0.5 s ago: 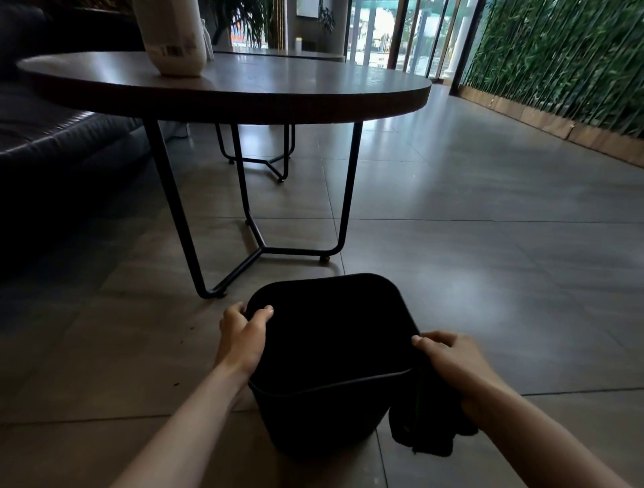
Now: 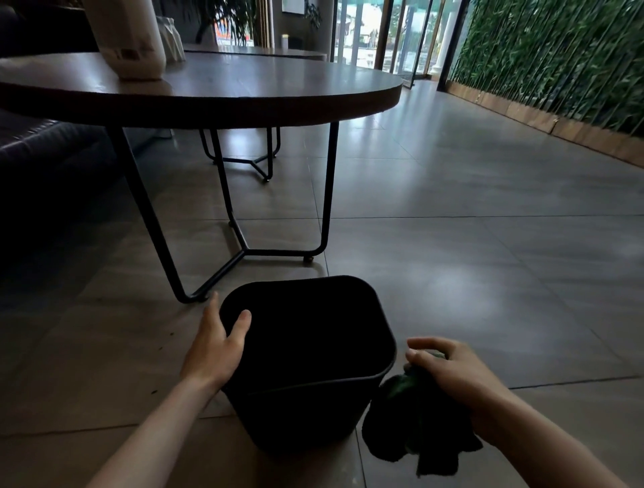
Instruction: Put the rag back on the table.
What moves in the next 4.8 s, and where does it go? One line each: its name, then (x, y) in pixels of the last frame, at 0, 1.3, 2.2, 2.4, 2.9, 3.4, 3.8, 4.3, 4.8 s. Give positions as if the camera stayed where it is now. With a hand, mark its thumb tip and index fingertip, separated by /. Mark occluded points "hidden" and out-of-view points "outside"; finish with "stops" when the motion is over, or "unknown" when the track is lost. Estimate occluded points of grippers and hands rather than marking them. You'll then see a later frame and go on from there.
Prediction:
dark green rag: (421, 418) (398, 273) hidden hidden hidden hidden outside outside (312, 33)
left hand: (247, 309)/(218, 290) (370, 273)/(398, 232) unknown
right hand: (403, 351)/(400, 346) (416, 298)/(405, 246) unknown

